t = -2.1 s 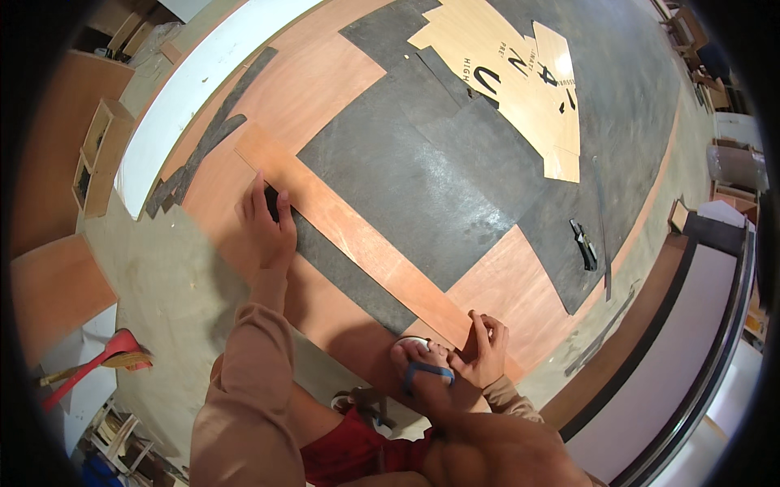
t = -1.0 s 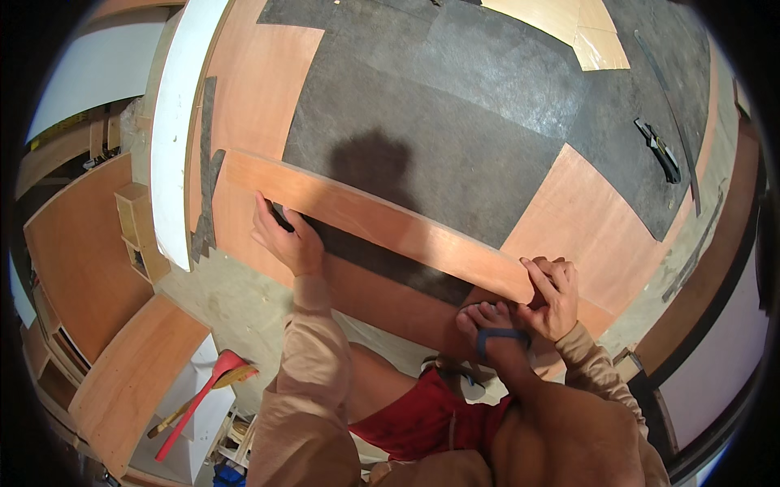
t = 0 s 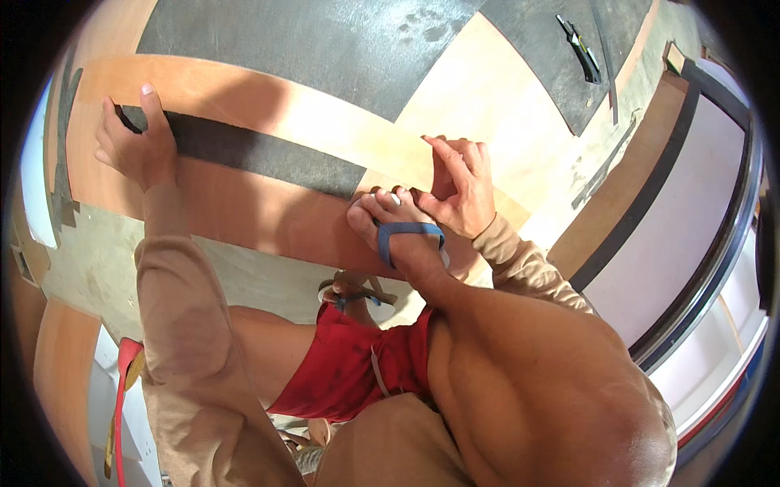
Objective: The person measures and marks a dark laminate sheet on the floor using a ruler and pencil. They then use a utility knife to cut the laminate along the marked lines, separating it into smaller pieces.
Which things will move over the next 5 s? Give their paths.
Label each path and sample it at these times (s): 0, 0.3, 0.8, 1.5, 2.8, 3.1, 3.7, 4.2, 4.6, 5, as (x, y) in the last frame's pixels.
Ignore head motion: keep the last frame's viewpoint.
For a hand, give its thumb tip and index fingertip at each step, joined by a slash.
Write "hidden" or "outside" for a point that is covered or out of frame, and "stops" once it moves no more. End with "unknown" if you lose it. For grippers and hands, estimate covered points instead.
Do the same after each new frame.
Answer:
long plywood straightedge strip: (305, 118) (303, 119) (309, 124) (313, 129) (296, 117) (298, 98) (253, 106) (239, 108) (234, 113) (233, 116)
left hand: (150, 86)/(106, 99) (150, 90)/(107, 102) (147, 88)/(105, 98) (146, 93)/(105, 103) (162, 83)/(121, 87) (153, 77)/(118, 76) (112, 65)/(94, 96) (129, 54)/(86, 99) (124, 57)/(84, 101) (111, 79)/(88, 99)
right hand: (420, 194)/(429, 139) (424, 200)/(429, 144) (425, 201)/(425, 144) (424, 200)/(425, 143) (443, 185)/(452, 157) (435, 156)/(448, 138) (454, 173)/(456, 163) (459, 185)/(460, 174) (461, 189)/(458, 174) (457, 192)/(457, 178)

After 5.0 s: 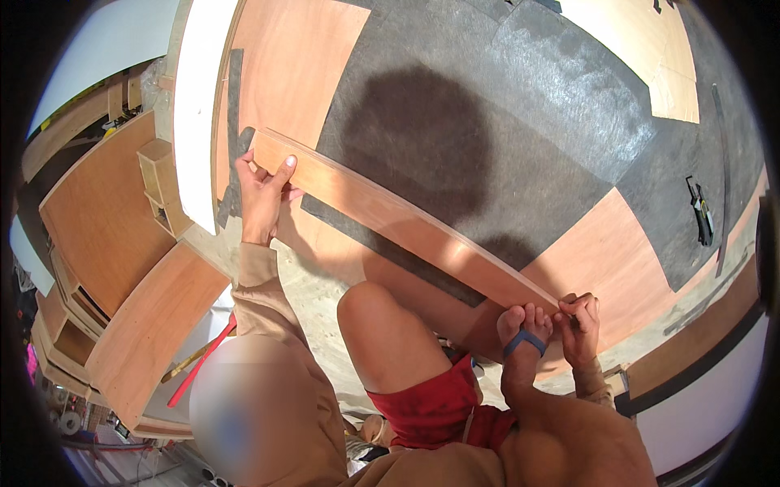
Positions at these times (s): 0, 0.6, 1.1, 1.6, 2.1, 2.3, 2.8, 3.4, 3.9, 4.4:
long plywood straightedge strip: (405, 228) (406, 217) (399, 213) (383, 210) (375, 211) (377, 211) (377, 211) (400, 217) (422, 221) (420, 210)
left hand: (291, 152)/(264, 149) (296, 156)/(265, 147) (290, 148)/(271, 156) (289, 153)/(269, 153) (287, 158)/(264, 155) (286, 159)/(264, 154) (288, 155)/(266, 154) (289, 139)/(273, 138) (292, 133)/(278, 131) (304, 131)/(284, 127)
right hand: (558, 316)/(561, 307) (538, 218)/(542, 183) (425, 164)/(418, 86) (432, 164)/(425, 84) (437, 165)/(425, 90) (435, 163)/(425, 88) (437, 166)/(429, 88) (433, 165)/(420, 93) (602, 133)/(619, 91) (698, 215)/(709, 208)

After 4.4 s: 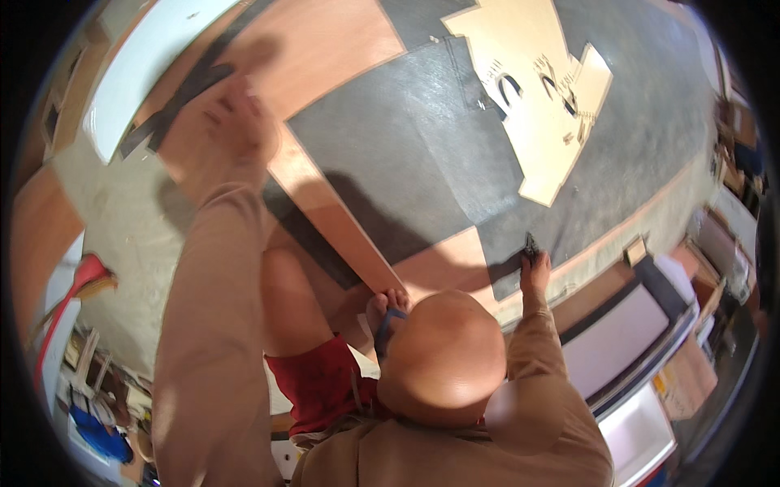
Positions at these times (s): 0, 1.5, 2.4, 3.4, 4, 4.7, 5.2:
long plywood straightedge strip: (319, 205) (326, 219) stops
black utility knife: (531, 250) (289, 127) (321, 173) (395, 277) (292, 138) (389, 271) (414, 287)
left hand: (250, 95)/(232, 82) (249, 89)/(234, 76) (244, 95)/(232, 78) (229, 90)/(216, 76) (246, 96)/(238, 81) (235, 91)/(222, 78) (243, 96)/(230, 81)
right hand: (525, 256)/(535, 253) (290, 148)/(307, 138) (332, 194)/(346, 188) (399, 291)/(409, 287) (296, 158)/(313, 149) (397, 284)/(403, 274) (414, 300)/(424, 293)

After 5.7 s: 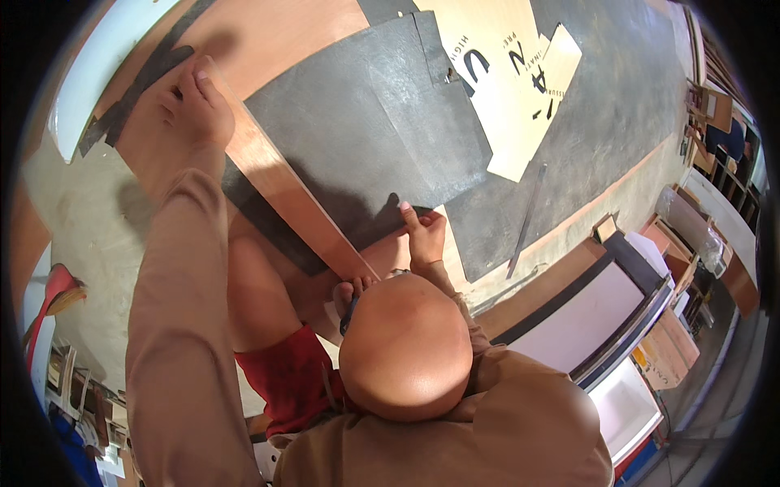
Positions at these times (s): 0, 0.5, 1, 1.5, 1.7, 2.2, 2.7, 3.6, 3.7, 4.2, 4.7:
long plywood straightedge strip: (286, 195) (284, 192) (285, 194) (285, 195) (259, 179) (285, 194) (287, 195) (289, 202) (289, 203) (283, 192) (286, 203)
black utility knife: (397, 273) (397, 273) (397, 273) (397, 273) (402, 274) (410, 278) (421, 276) (250, 118) (252, 119) (341, 235) (435, 245)
dark gray laminate sheet: (360, 140) (350, 144) (361, 151) (367, 145) (336, 217) (355, 139) stops
left hand: (205, 75)/(198, 61) (207, 77)/(200, 61) (207, 77)/(200, 64) (204, 78)/(196, 64) (202, 78)/(196, 63) (204, 75)/(193, 60) (207, 76)/(201, 61) (208, 79)/(200, 67) (209, 80)/(201, 68) (200, 74)/(189, 60) (199, 84)/(186, 73)
right hand: (405, 207)/(418, 208) (415, 225)/(416, 217) (417, 246)/(416, 232) (405, 261)/(404, 249) (360, 286)/(360, 272) (395, 280)/(414, 259) (405, 289)/(414, 281) (260, 128)/(275, 142) (259, 128)/(277, 143) (340, 245)/(355, 249) (405, 241)/(411, 236)

